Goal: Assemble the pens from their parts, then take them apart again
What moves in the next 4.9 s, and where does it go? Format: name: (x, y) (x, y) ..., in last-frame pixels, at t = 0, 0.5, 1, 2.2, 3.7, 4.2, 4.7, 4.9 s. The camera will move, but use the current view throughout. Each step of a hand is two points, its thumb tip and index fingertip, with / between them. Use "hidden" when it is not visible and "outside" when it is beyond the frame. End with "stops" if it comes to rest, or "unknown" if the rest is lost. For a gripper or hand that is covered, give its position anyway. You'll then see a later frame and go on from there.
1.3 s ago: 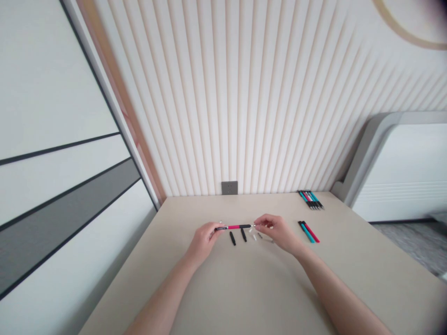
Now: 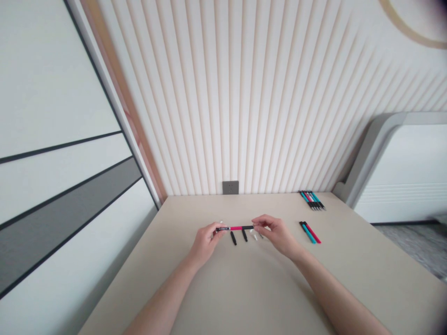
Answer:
pink and black pen: (235, 228) (235, 226) (235, 229) (235, 228) (238, 254) (244, 247) stops
left hand: (225, 231)/(227, 229) (224, 230)/(225, 229) (223, 231)/(226, 229) (223, 230)/(224, 227) (236, 236)/(234, 218) (237, 236)/(238, 225) (240, 240)/(243, 236) (241, 241)/(244, 239)
right hand: (255, 227)/(252, 224) (256, 224)/(252, 223) (254, 231)/(254, 240) (255, 228)/(254, 238) (238, 263)/(240, 221) (240, 248)/(241, 221) (240, 247)/(244, 219) (240, 248)/(244, 218)

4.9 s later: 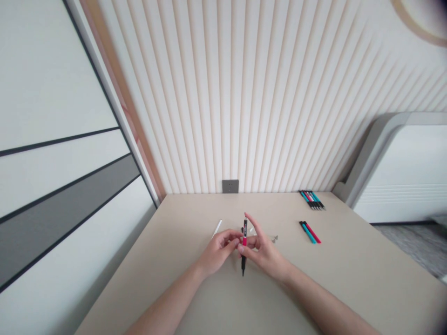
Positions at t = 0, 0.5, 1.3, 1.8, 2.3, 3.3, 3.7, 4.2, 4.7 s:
pink and black pen: (244, 247) (243, 249) (246, 210) (331, 202) (324, 198) (320, 195) stops
left hand: (241, 241)/(244, 239) (241, 241)/(244, 241) (226, 228)/(228, 222) (228, 233)/(232, 232) (219, 225)/(220, 224) (212, 220)/(214, 221) (201, 236)/(205, 231) (196, 236)/(199, 231) (196, 238)/(199, 233)
right hand: (240, 248)/(244, 217) (239, 251)/(244, 217) (259, 217)/(254, 213) (336, 209)/(334, 212) (331, 209)/(330, 206) (328, 210)/(325, 207) (334, 222)/(328, 213) (324, 224)/(319, 222) (307, 228)/(303, 224)

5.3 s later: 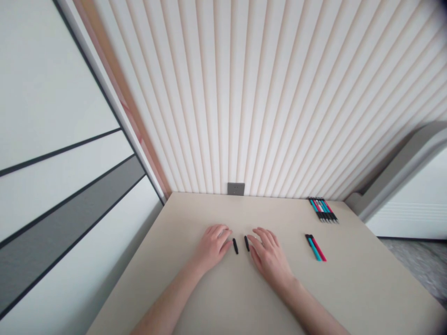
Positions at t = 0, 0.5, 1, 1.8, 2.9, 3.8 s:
left hand: (231, 243)/(234, 236) (236, 255)/(239, 242) (238, 259)/(241, 245) (238, 258)/(244, 242) (229, 244)/(234, 239) (232, 250)/(237, 248)
right hand: (255, 248)/(249, 239) (248, 261)/(240, 253) (247, 262)/(239, 254) (246, 263)/(235, 254) (269, 245)/(267, 245) (253, 256)/(249, 255)

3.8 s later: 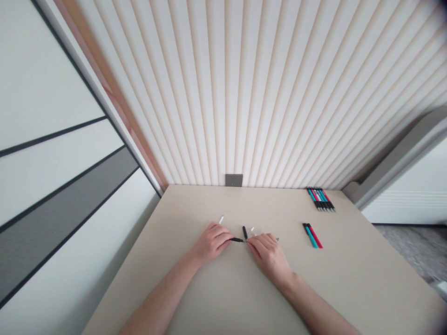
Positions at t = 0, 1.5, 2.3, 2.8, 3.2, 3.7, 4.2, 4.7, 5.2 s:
black pen grip section: (235, 239) (230, 240) (228, 235) (228, 234) (209, 214) (219, 224) (202, 209) (216, 219) (231, 232)
black pen grip section: (245, 233) (245, 233) (245, 233) (248, 235) (247, 240) (236, 254) (244, 240) stops
small metal spring: (245, 241) (245, 244) (219, 255) (219, 255) (219, 255) (219, 255) (219, 255) (230, 244) (240, 234)
left hand: (230, 241)/(235, 238) (225, 241)/(231, 239) (221, 234)/(229, 233) (223, 234)/(229, 233) (206, 219)/(210, 214) (217, 227)/(221, 224) (199, 214)/(203, 209) (211, 221)/(212, 219) (224, 232)/(224, 230)
right hand: (250, 246)/(247, 245) (251, 249)/(244, 244) (245, 240)/(244, 236) (250, 238)/(247, 235) (247, 243)/(245, 240) (238, 259)/(233, 246) (224, 260)/(221, 248) (219, 259)/(217, 258) (242, 244)/(233, 240)

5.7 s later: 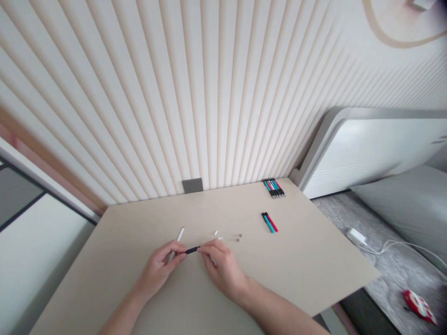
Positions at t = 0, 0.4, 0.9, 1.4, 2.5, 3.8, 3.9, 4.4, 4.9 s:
black pen grip section: (191, 250) (192, 254) (191, 256) (191, 259) (180, 247) (181, 248) (182, 249) (186, 256) (188, 264)
small metal spring: (198, 248) hidden hidden hidden (185, 261) (190, 264) (194, 259) (195, 257) hidden
left hand: (184, 255)/(184, 255) (185, 257)/(185, 258) (184, 257)/(183, 260) (184, 258)/(185, 257) (175, 247)/(178, 243) (175, 248)/(175, 246) (176, 249)/(176, 247) (180, 259)/(180, 256) (185, 268)/(184, 266)
right hand: (205, 256)/(196, 252) (205, 254)/(198, 252) (204, 258)/(196, 257) (200, 267)/(195, 264) (207, 259)/(200, 257) (198, 268)/(192, 267) (202, 262)/(195, 261) (202, 260)/(195, 259) (199, 264)/(195, 260)

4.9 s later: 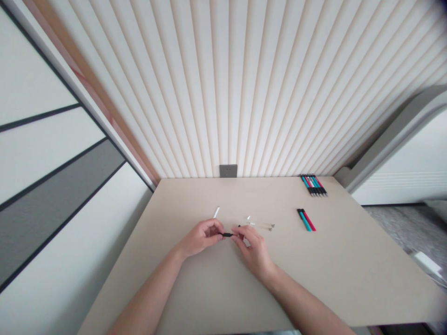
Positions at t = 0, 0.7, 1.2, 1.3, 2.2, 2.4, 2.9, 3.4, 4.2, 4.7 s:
black pen grip section: (226, 234) (203, 205) (199, 206) (200, 208) (212, 244) (212, 243) (217, 248) (216, 248) (222, 253) (216, 245)
white ink refill: (216, 213) (216, 213) (217, 230) (221, 233) (227, 304) (228, 281) (242, 267) (237, 265) (235, 266) (230, 255)
left hand: (224, 237)/(222, 235) (203, 211)/(204, 207) (200, 211)/(200, 207) (201, 212)/(202, 207) (212, 249)/(218, 243) (213, 249)/(217, 244) (216, 253)/(223, 248) (215, 253)/(223, 248) (222, 259)/(229, 253) (216, 250)/(222, 243)
right hand: (235, 237)/(232, 233) (218, 234)/(209, 228) (216, 243)/(212, 239) (218, 247)/(213, 242) (229, 281)/(230, 277) (227, 267)/(223, 263) (250, 251)/(253, 244) (243, 251)/(244, 246) (234, 251)/(233, 252) (269, 225)/(264, 219)

